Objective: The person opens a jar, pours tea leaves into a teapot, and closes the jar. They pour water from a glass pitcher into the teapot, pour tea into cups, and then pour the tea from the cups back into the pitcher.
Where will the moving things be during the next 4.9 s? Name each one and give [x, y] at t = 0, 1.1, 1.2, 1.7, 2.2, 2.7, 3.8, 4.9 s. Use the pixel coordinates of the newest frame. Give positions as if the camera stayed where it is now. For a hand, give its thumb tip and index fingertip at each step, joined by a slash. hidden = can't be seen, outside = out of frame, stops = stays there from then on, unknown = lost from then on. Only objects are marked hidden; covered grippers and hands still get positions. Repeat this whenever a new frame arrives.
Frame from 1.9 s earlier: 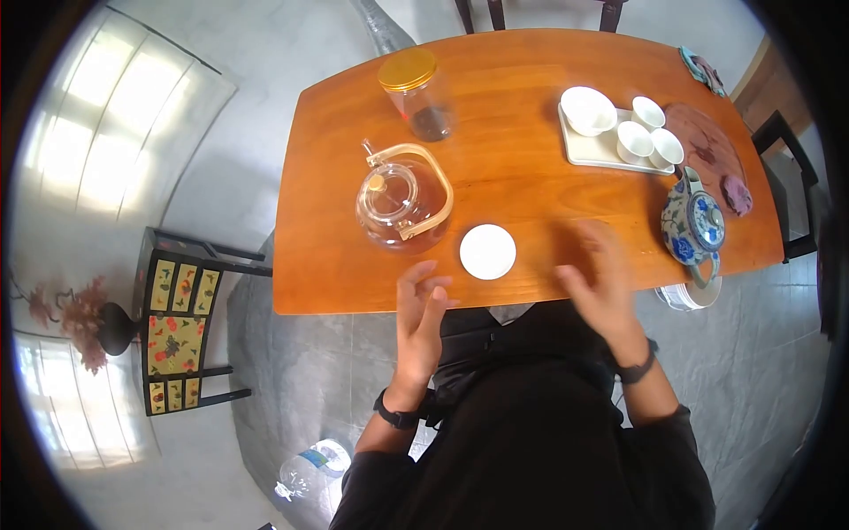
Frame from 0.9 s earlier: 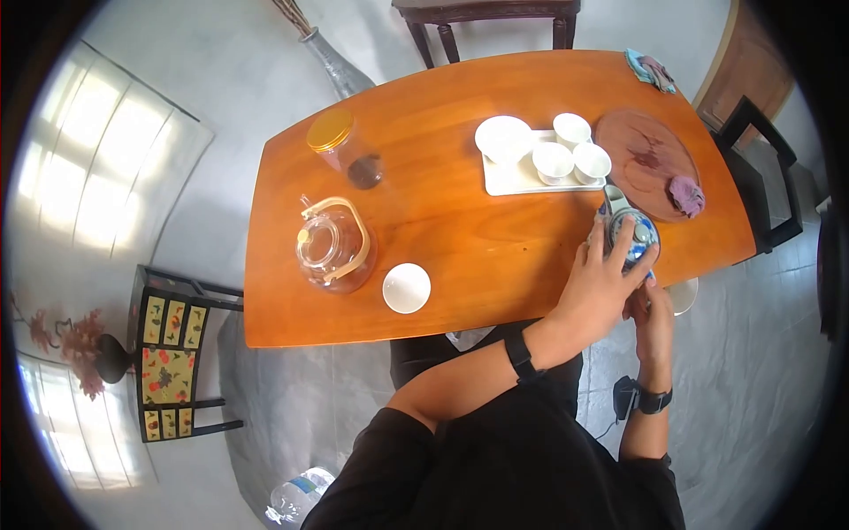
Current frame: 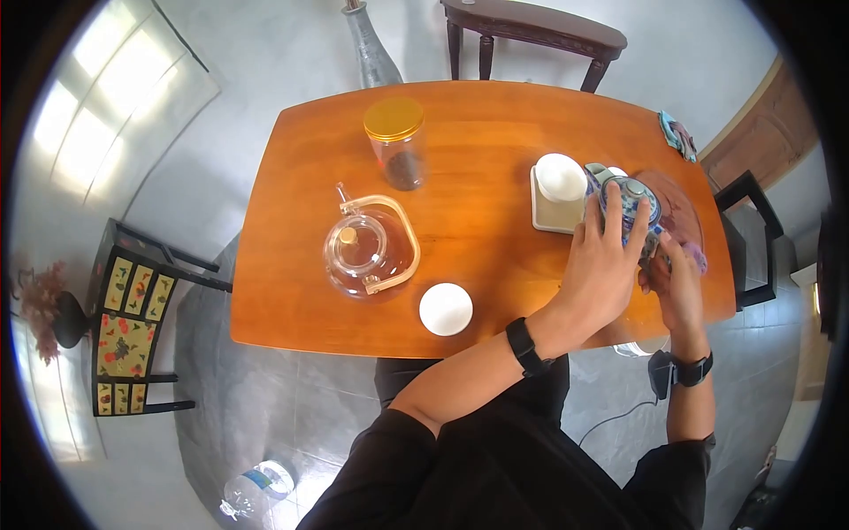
blue and white floral teapot: [624, 209] [615, 193] [614, 193] [615, 193] [617, 194] [620, 187] [662, 305] [658, 300]
left hand: [628, 259]/[643, 200] [630, 238]/[620, 171] stops
right hand: [670, 227]/[668, 267] [657, 186]/[664, 226] [657, 186]/[664, 226] [658, 182]/[664, 218] [658, 184]/[665, 218] [665, 186]/[650, 198] [680, 339]/[667, 363] [675, 330]/[658, 342]

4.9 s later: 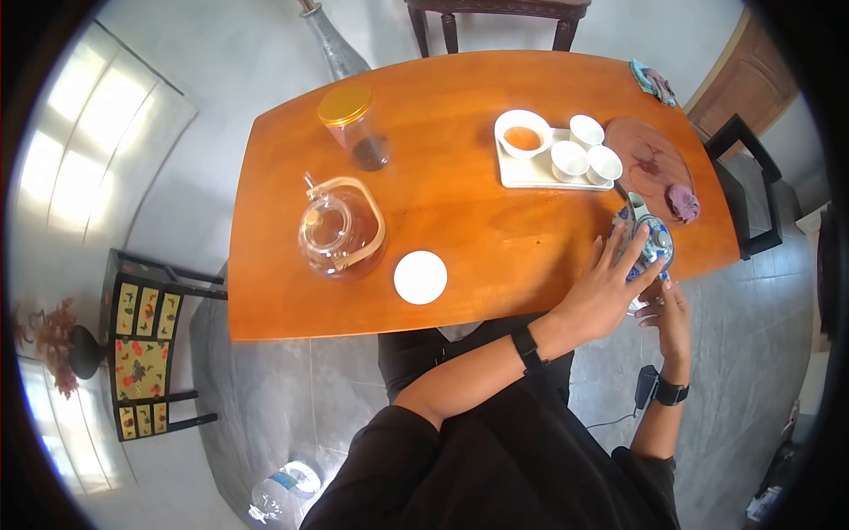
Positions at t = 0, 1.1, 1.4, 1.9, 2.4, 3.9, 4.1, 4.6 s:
white porcelain gaiwan lid: [421, 277] [524, 224] [534, 161] [496, 237] [513, 128] [523, 137] stops
left hand: [632, 295]/[659, 260] [545, 246]/[532, 187] [563, 186]/[536, 119] [508, 286]/[475, 220] [528, 199]/[536, 137] [535, 154]/[516, 109] [535, 154]/[517, 106] [545, 148]/[519, 109]
right hand: [669, 275]/[653, 291] [538, 203]/[528, 198] [543, 138]/[537, 134] [507, 236]/[511, 217] [530, 126]/[529, 116] [522, 132]/[521, 111] [529, 132]/[530, 117] [529, 126]/[523, 112]

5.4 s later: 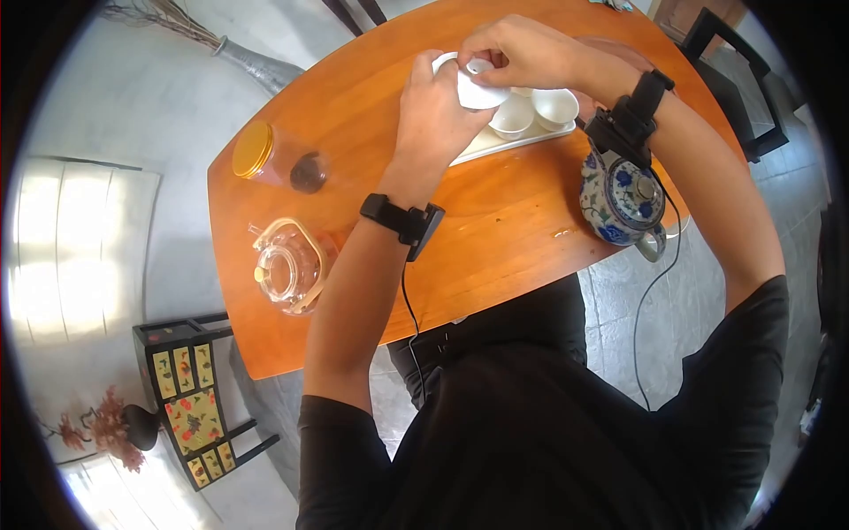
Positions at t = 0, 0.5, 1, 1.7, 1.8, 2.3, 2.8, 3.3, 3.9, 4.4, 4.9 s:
white porcelain gaiwan bowl: [466, 82] [480, 73] [481, 70] [488, 83] [488, 86] [488, 95] [499, 102] [503, 98] [504, 96] [505, 94] [514, 98]
left hand: [492, 102]/[462, 66] [493, 97]/[467, 59] [495, 99]/[466, 56] [504, 102]/[454, 44] [503, 105]/[457, 47] [496, 114]/[464, 59] [498, 122]/[471, 66] [500, 118]/[472, 59] unknown
right hand: [481, 76]/[474, 65] [497, 74]/[493, 63] [496, 71]/[492, 60] [481, 69]/[457, 50] [481, 69]/[456, 51] [484, 83]/[465, 64] [489, 89]/[472, 71] [496, 88]/[478, 67] [495, 83]/[473, 59] [494, 84]/[477, 57] [494, 88]/[483, 59]

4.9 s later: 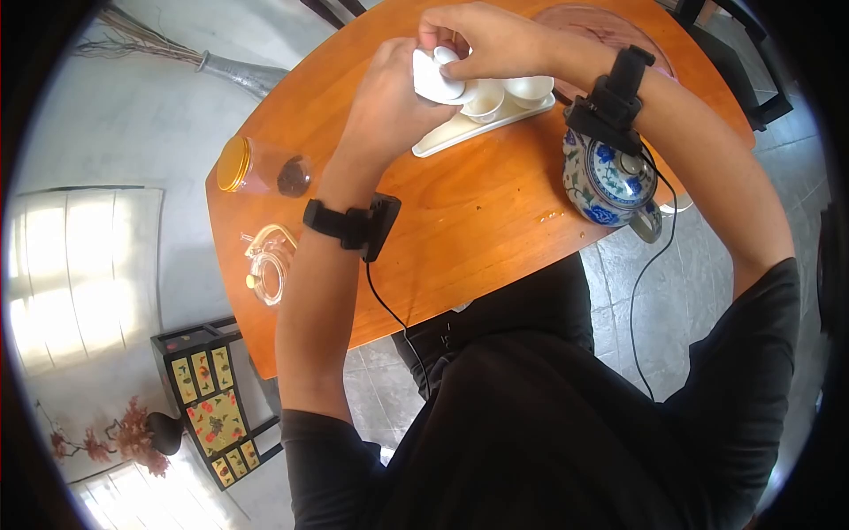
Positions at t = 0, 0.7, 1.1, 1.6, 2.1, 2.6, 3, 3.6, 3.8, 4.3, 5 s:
white porcelain gaiwan lid: [439, 74] [449, 70] [456, 55] [501, 62] [513, 56] [521, 57] [506, 33] [472, 22] [477, 25] [483, 28] hidden
white porcelain gaiwan bowl: [442, 85] [451, 81] [460, 67] [501, 74] [510, 68] [515, 70] [513, 45] [472, 32] [475, 35] [483, 34] hidden
left hand: [466, 101]/[443, 46] [470, 100]/[453, 43] [481, 86]/[465, 35] [519, 87]/[501, 49] [524, 85]/[511, 41] [528, 84]/[518, 49] [543, 51]/[532, 36] [487, 44]/[486, 18] [482, 50]/[477, 26] [502, 41]/[497, 26] [495, 26]/[489, 19]
right hand: [449, 73]/[435, 44] [459, 71]/[446, 44] [466, 54]/[453, 30] [509, 60]/[500, 38] [522, 56]/[511, 32] [527, 57]/[517, 33] [514, 31]/[501, 13] [483, 21]/[472, 5] [485, 25]/[475, 8] [487, 25]/[479, 9] [490, 17]/[483, 4]

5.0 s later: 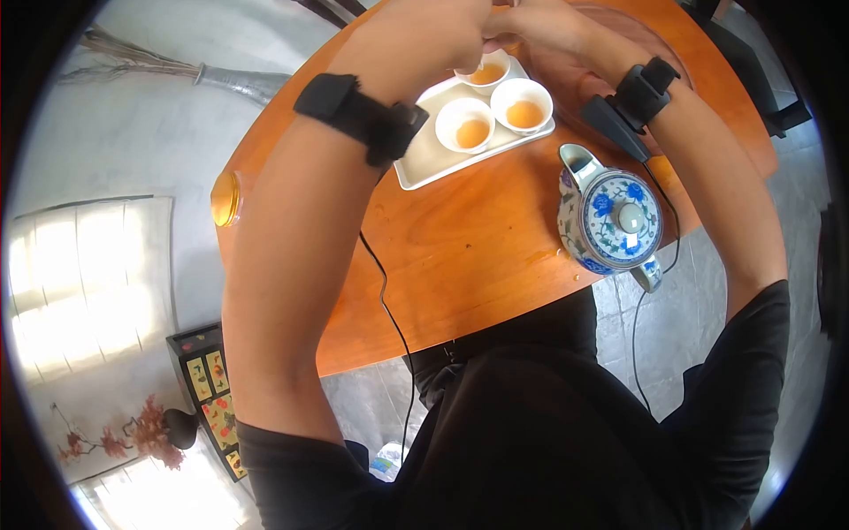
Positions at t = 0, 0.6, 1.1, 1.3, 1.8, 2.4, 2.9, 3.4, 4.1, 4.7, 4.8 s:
white porcelain gaiwan lid: hidden hidden [363, 110] [352, 156] [394, 114] [388, 119] stops
white porcelain gaiwan bowl: hidden hidden [373, 131] [368, 162] [400, 121] stops
small white teacup: [521, 107] [521, 107] [521, 107] [521, 107] [521, 107] [518, 100] [506, 77] [288, 272] [256, 307] [230, 323] [225, 297]
left hand: [479, 39]/[473, 29] [498, 27]/[490, 10] [419, 136]/[365, 82] [401, 153]/[341, 124] [429, 135]/[363, 95] [409, 224]/[322, 158] [254, 345]/[230, 335] [257, 318]/[243, 311] [241, 331]/[244, 324] stops
right hand: [475, 26]/[466, 10] [480, 5]/outside [345, 101]/[336, 81] [316, 153]/[301, 118] [578, 257]/[576, 211] [516, 140]/[523, 97] [514, 112]/[519, 69] [292, 302]/[261, 270] [253, 304]/[221, 304] [235, 322]/[208, 325] [232, 306]/[199, 292]

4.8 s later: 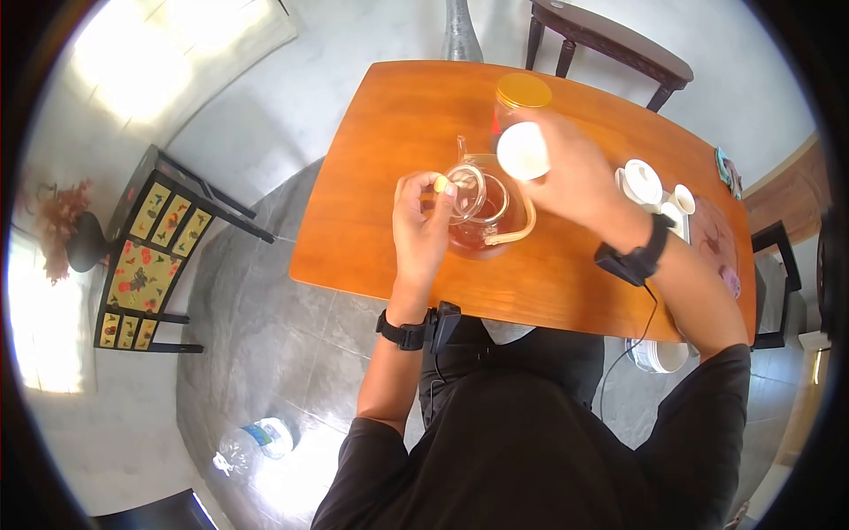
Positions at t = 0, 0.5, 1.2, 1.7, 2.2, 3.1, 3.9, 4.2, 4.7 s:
small white teacup: [524, 151] [705, 212] [688, 228] stops
small white teacup: [682, 200] [682, 200] [682, 200] [681, 193] [696, 176] hidden [504, 170] [676, 153] [681, 192]
glass pitcher lid with wooden knob: [462, 191] [478, 194] [476, 195] [477, 194] [476, 197] [437, 187] stops
left hand: [448, 184]/[443, 181] [489, 189]/[481, 175] [490, 187]/[478, 174] [491, 187]/[481, 174] [487, 188]/[478, 173] [419, 180]/[432, 173] [417, 182]/[429, 175] [431, 182]/[441, 175] [444, 181]/[446, 172]
right hand: [523, 164]/[525, 121] [703, 212]/[710, 196] [682, 238]/[693, 222] [677, 189]/[682, 192] [696, 177]/[702, 170] [504, 172]/[494, 153] [519, 179]/[509, 154] [673, 158]/[676, 141] [681, 196]/[685, 184]

